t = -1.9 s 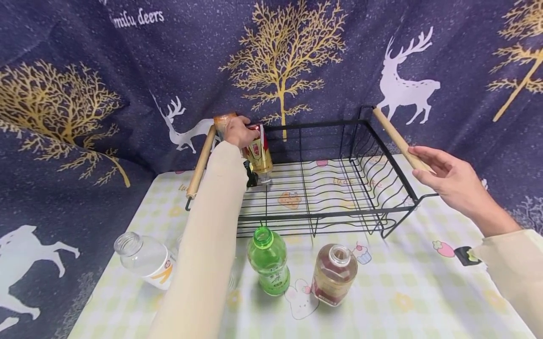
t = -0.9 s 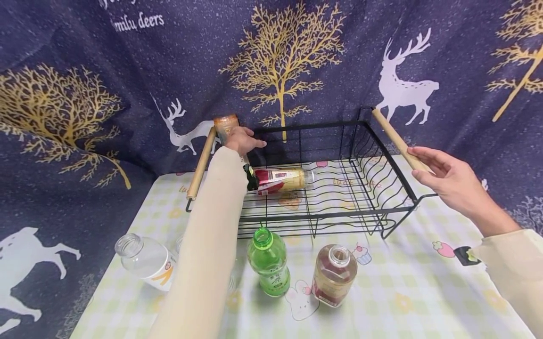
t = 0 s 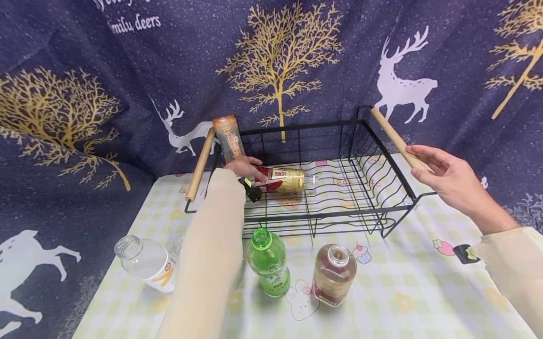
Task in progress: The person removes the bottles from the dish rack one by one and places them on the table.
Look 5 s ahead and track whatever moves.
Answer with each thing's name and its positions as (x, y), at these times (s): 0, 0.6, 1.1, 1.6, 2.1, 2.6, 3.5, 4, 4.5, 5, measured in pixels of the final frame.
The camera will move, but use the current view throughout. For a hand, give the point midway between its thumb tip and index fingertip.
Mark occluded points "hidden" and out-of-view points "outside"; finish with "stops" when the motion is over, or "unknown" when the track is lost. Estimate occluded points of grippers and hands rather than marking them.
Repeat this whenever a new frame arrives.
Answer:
red and gold labeled bottle: (284, 180) (284, 180) (284, 180) (285, 180) (277, 173) (278, 167) (275, 155) (278, 155) (294, 157) (312, 160)
left hand: (263, 171) (259, 177) (260, 179) (265, 172) (268, 156) (269, 142) (272, 122) (281, 120) (298, 121) (313, 122)
right hand: (410, 159) (411, 159) (410, 159) (410, 159) (411, 159) (409, 159) (408, 152) (389, 142) (350, 134) (333, 131)

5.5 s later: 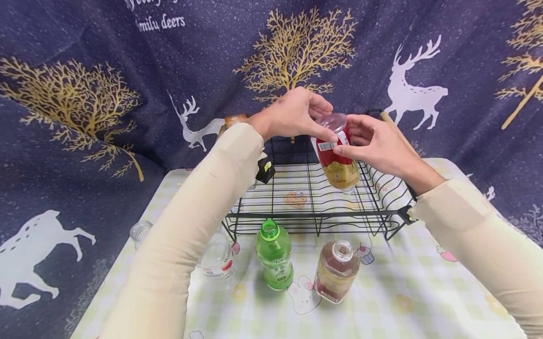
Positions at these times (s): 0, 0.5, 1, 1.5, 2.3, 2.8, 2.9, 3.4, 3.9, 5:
red and gold labeled bottle: (336, 153) (351, 152) (379, 145) (402, 146) (424, 150) (429, 146) (432, 152) (440, 166) (451, 173) (452, 178)
left hand: (333, 122) (307, 118) (291, 119) (283, 124) (281, 131) (278, 131) (277, 130) (271, 133) (253, 140) (218, 161)
right hand: (340, 133) (359, 130) (390, 126) (420, 126) (449, 135) (471, 147) (472, 148) (486, 165) (488, 180) (472, 195)

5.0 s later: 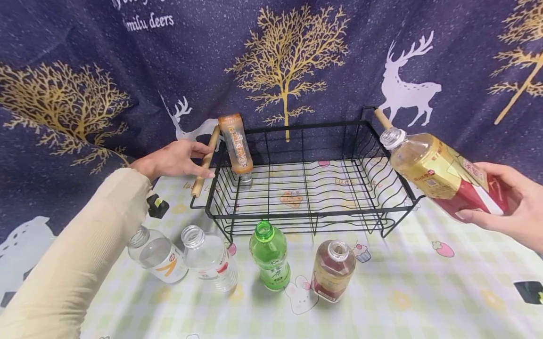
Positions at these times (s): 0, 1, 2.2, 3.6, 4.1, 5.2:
red and gold labeled bottle: (446, 175) (453, 177) (465, 223) (417, 258) (411, 264) (409, 266)
right hand: (465, 192) (459, 196) (456, 239) (421, 264) (416, 266) (415, 272)

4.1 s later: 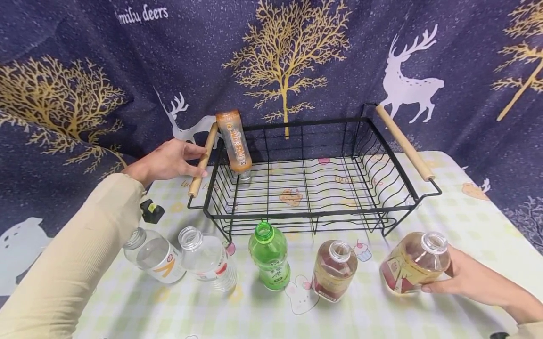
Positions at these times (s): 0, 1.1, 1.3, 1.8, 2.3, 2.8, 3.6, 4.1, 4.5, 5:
left hand: (206, 162) (206, 162) (206, 162) (206, 162) (206, 163) (205, 163) (207, 159) (216, 145) (220, 127) (217, 115)
right hand: (418, 266) (417, 272) (420, 267) (444, 229) (457, 152) (412, 155) (406, 152) stops

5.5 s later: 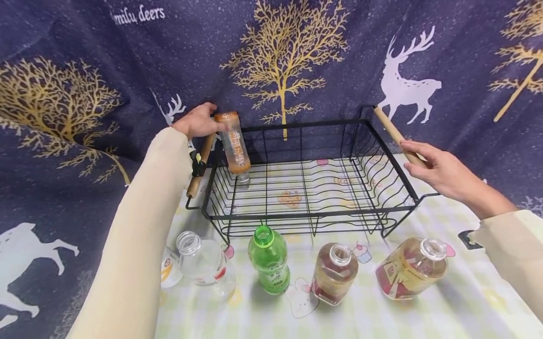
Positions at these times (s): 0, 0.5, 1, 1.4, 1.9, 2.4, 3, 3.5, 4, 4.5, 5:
clear bottle with orange label: (234, 146) (236, 146) (238, 146) (238, 147) (240, 146) (240, 142) (239, 141) (235, 138) (239, 139) (245, 140) (251, 137)
left hand: (221, 114) (229, 121) (233, 118) (233, 116) (237, 116) (232, 109) (227, 110) (224, 106) (227, 106) (232, 105) (233, 102)
right hand: (405, 153) (404, 153) (404, 153) (404, 153) (405, 153) (405, 153) (404, 153) (403, 153) (402, 153) (399, 145) (392, 137)

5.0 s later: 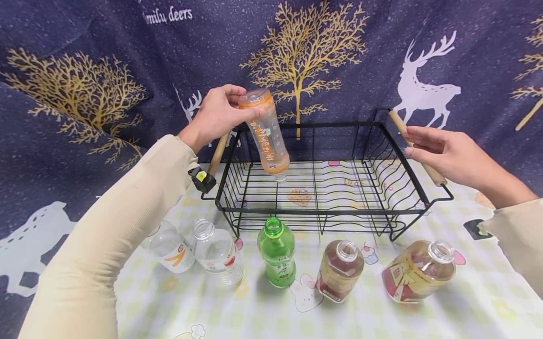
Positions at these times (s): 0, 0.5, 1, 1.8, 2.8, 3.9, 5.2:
clear bottle with orange label: (267, 135) (279, 138) (290, 140) (299, 138) (321, 137) (340, 140) hidden
left hand: (252, 101) (262, 106) (271, 108) (269, 117) (267, 125) (265, 129) unknown
right hand: (406, 140) (399, 139) (394, 140) (397, 140) (392, 139) (408, 141) unknown

